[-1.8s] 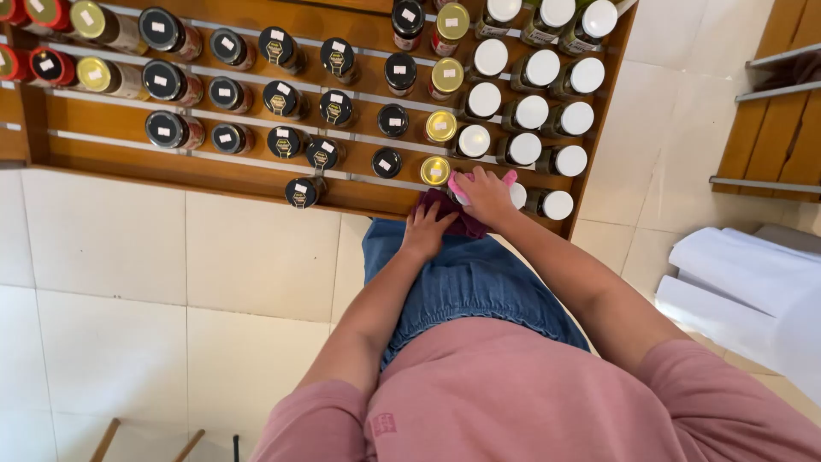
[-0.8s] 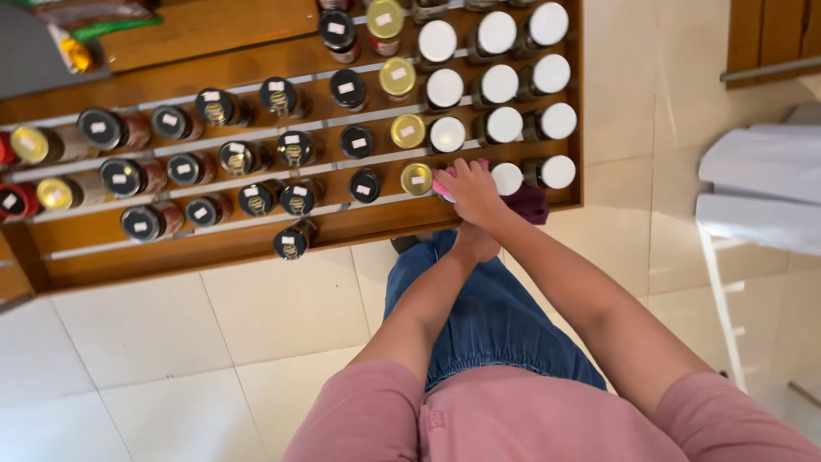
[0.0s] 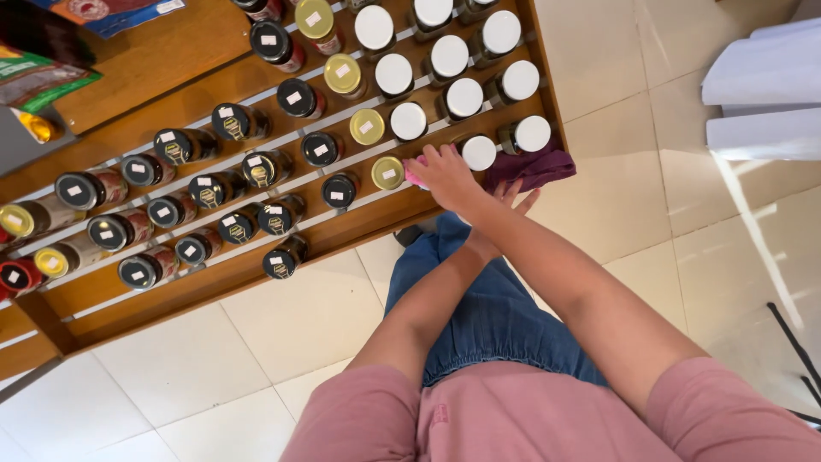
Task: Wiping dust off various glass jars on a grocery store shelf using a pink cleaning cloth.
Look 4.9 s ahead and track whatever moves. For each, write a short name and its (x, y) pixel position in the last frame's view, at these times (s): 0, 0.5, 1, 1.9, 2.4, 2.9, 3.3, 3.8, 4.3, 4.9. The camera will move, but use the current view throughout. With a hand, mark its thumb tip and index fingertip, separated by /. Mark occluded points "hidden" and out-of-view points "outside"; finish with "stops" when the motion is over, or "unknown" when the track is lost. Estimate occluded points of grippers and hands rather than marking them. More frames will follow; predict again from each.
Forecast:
pink cleaning cloth: (416, 172) (416, 175) (416, 177) (431, 144) (387, 140) (386, 140) (390, 138) (426, 145) (381, 181) (375, 231)
maroon cloth: (536, 168) (508, 231) stops
white-lidded glass jar: (415, 186) (423, 184) (420, 185) (425, 186) (422, 193) (422, 188) (418, 183) (414, 216) (406, 288) (406, 288)
white-lidded glass jar: (408, 122) (408, 122) (408, 122) (408, 122) (408, 122) (407, 135) (403, 134) (420, 144) (399, 138) (331, 67)
left hand: (523, 223)/(537, 189) (439, 259)/(442, 235) (399, 274)/(394, 249) (413, 236)/(403, 219) (422, 194)/(404, 181) (418, 192)/(400, 181) (415, 187)/(396, 177) (448, 192)/(373, 154) (451, 212)/(397, 141) (363, 173)/(358, 106)
right hand: (433, 177)/(406, 161) (435, 181)/(408, 165) (436, 187)/(407, 167) (436, 151)/(424, 125) (409, 150)/(380, 129) (414, 159)/(379, 131) (417, 160)/(384, 127) (450, 173)/(397, 125) (375, 173)/(350, 151) (380, 281)/(352, 222)

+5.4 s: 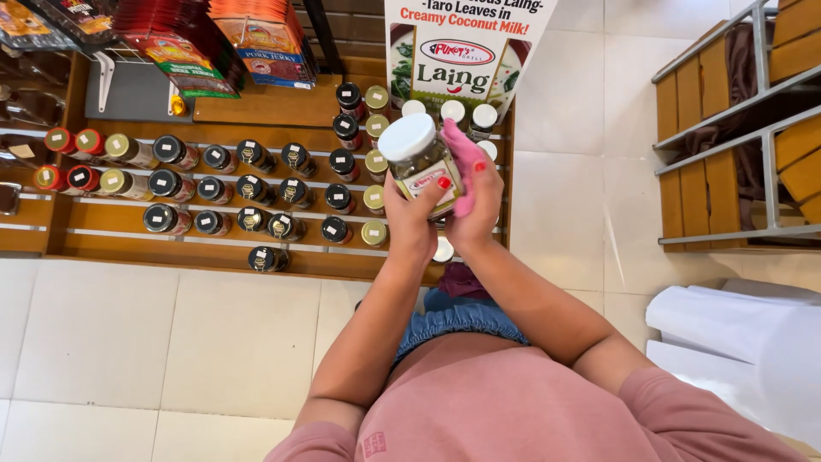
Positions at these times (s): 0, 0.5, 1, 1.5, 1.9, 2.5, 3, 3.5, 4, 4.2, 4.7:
pink cleaning cloth: (462, 160) (456, 200) (434, 140) (415, 207) (429, 132) (411, 193) (453, 139) (419, 179) (405, 200) (402, 208) (400, 210)
white-lidded glass jar: (421, 162) (405, 154) (431, 203) (459, 242) (408, 189) (397, 162) (396, 184) (416, 212) (404, 210) (404, 216) (408, 215)
left hand: (441, 181)/(420, 152) (439, 173)/(396, 140) (444, 224)/(439, 184) (445, 269)/(460, 210) (417, 199)/(415, 171) (384, 165)/(403, 168) (379, 175)/(398, 171) (418, 211)/(416, 188) (369, 236)/(367, 229) (367, 244)/(366, 238) (376, 248)/(377, 244)
right hand: (482, 160)/(455, 126) (469, 175)/(443, 165) (455, 151)/(434, 135) (433, 187)/(411, 203) (444, 151)/(429, 132) (415, 210)/(408, 188) (467, 135)/(452, 108) (424, 208)/(403, 180) (417, 221)/(401, 193) (417, 225)/(399, 202) (418, 228)/(400, 204)

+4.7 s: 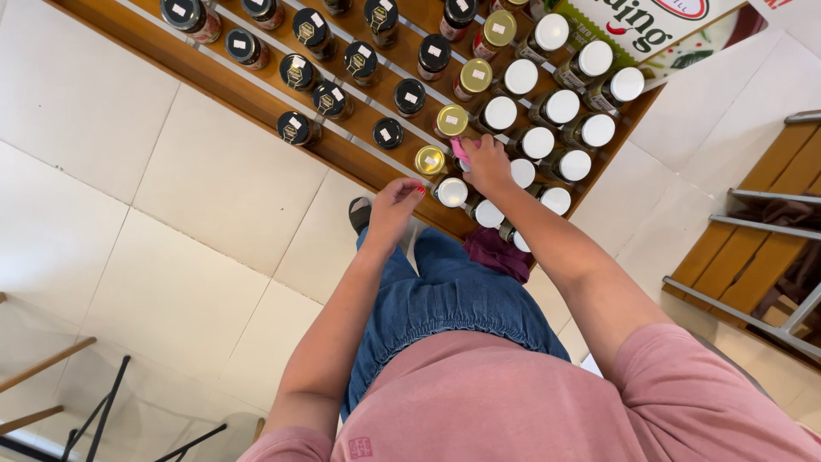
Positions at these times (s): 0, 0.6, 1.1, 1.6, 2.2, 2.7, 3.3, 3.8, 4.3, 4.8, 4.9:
pink cleaning cloth: (459, 149) (490, 113) (482, 107) (503, 127) (553, 73) (523, 138) (513, 143) (519, 116) (562, 161) (532, 216) (568, 205)
white-lidded glass jar: (498, 114) (498, 114) (487, 117) (489, 153) (502, 183) (491, 195) (499, 150) (499, 211) (546, 127) (532, 136) (532, 145)
left hand: (420, 191)/(422, 186) (422, 194)/(426, 190) (411, 198)/(413, 193) (463, 189)/(451, 133) (488, 212)/(508, 157) (483, 222)/(509, 165) (498, 182)/(522, 123) (459, 215)/(528, 185) (508, 130)/(531, 118) (511, 153)/(553, 121) (508, 169)/(553, 131)
right hand: (467, 178)/(463, 142) (491, 126)/(491, 106) (490, 135)/(486, 95) (515, 153)/(500, 103) (545, 86)/(551, 46) (509, 159)/(522, 143) (489, 169)/(529, 120) (575, 118)/(515, 92) (509, 188)/(553, 157) (489, 234)/(536, 224) (529, 250)/(599, 211)

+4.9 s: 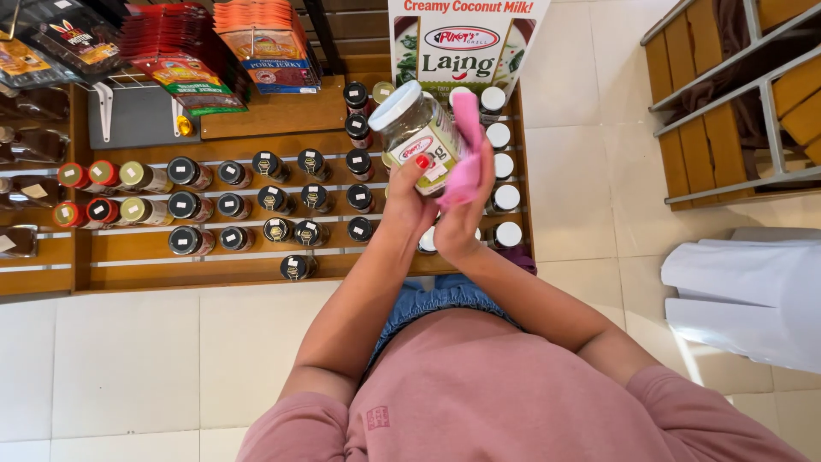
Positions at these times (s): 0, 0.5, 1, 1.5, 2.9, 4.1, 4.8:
pink cleaning cloth: (466, 154) (462, 204) (463, 132) (435, 171) (425, 170) (421, 135) (424, 125)
white-lidded glass jar: (418, 136) (440, 157) (435, 176) (440, 187) (438, 180) (436, 175) hidden
left hand: (421, 160)/(437, 129) (460, 186)/(423, 136) (445, 208)/(427, 157) (450, 211)/(448, 170) (392, 217)/(391, 208) (393, 211)/(395, 203) (427, 184)/(401, 149)
right hand: (465, 194)/(486, 146) (463, 176)/(446, 173) (480, 149)/(457, 121) (453, 199)/(425, 158) (437, 187)/(426, 163) (431, 155)/(419, 127) (441, 144)/(417, 120)

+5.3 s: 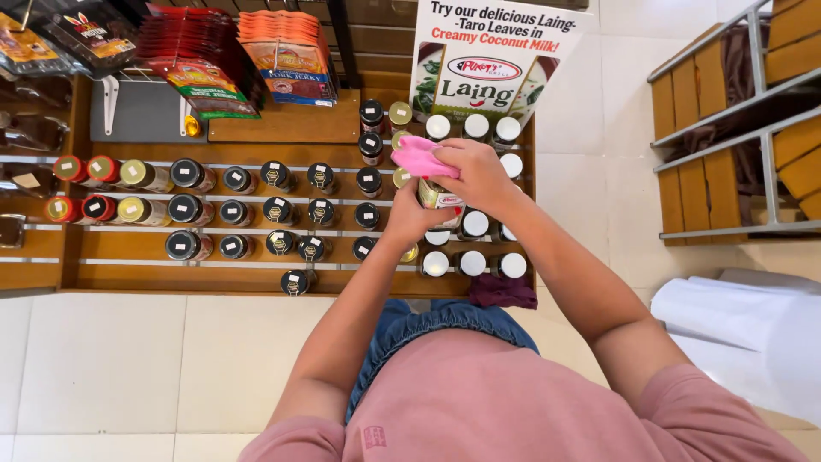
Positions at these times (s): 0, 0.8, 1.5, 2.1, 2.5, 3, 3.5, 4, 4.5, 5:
pink cleaning cloth: (422, 157) (442, 163) (520, 161) (506, 195) (490, 194) (508, 148) (469, 156) (448, 171) (440, 143) (425, 147)
white-lidded glass jar: (440, 195) (444, 190) (465, 168) (458, 151) (458, 161) (463, 183) (454, 196) (451, 197) (439, 163) (430, 157)
left hand: (453, 212)/(443, 177) (460, 203)/(450, 161) (468, 198)/(460, 145) (467, 171)/(465, 136) (474, 191)/(451, 143) (474, 214)/(459, 164) (461, 221)/(424, 149) (458, 222)/(454, 177) (414, 197)/(406, 174) (384, 225)/(384, 214)
right hand: (436, 180)/(431, 156) (442, 185)/(431, 153) (534, 168)/(514, 134) (466, 208)/(499, 169) (503, 167)/(477, 154) (532, 141)/(500, 135) (459, 156)/(460, 171) (462, 202)/(447, 167) (447, 169)/(445, 135) (435, 166)/(430, 136)

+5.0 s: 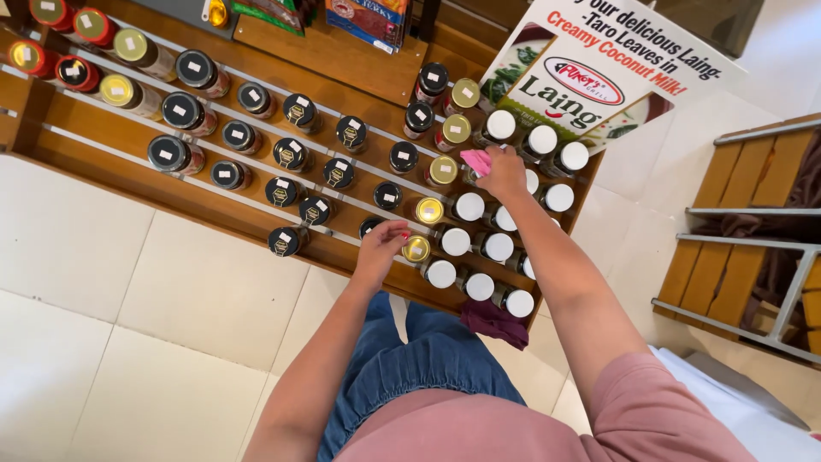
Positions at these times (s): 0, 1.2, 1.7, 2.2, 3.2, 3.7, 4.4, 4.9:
pink cleaning cloth: (476, 160) (504, 108) (487, 115) (505, 107) (540, 247) (621, 235) (600, 284) (594, 243)
white-lidded glass jar: (498, 127) (498, 127) (486, 129) (498, 126) (516, 284) (538, 238) (539, 234) (557, 242)
left hand: (404, 238)/(407, 224) (404, 231)/(410, 221) (404, 228)/(410, 220) (418, 226)/(421, 215) (520, 287)/(536, 226) (535, 273)/(545, 218) (537, 241)/(547, 209) (563, 263)/(561, 203)
right hand: (478, 185)/(486, 151) (510, 118)/(513, 96) (490, 138)/(494, 105) (512, 133)/(518, 91) (510, 287)/(533, 268) (639, 244)/(610, 213) (604, 283)/(613, 223) (599, 233)/(579, 208)

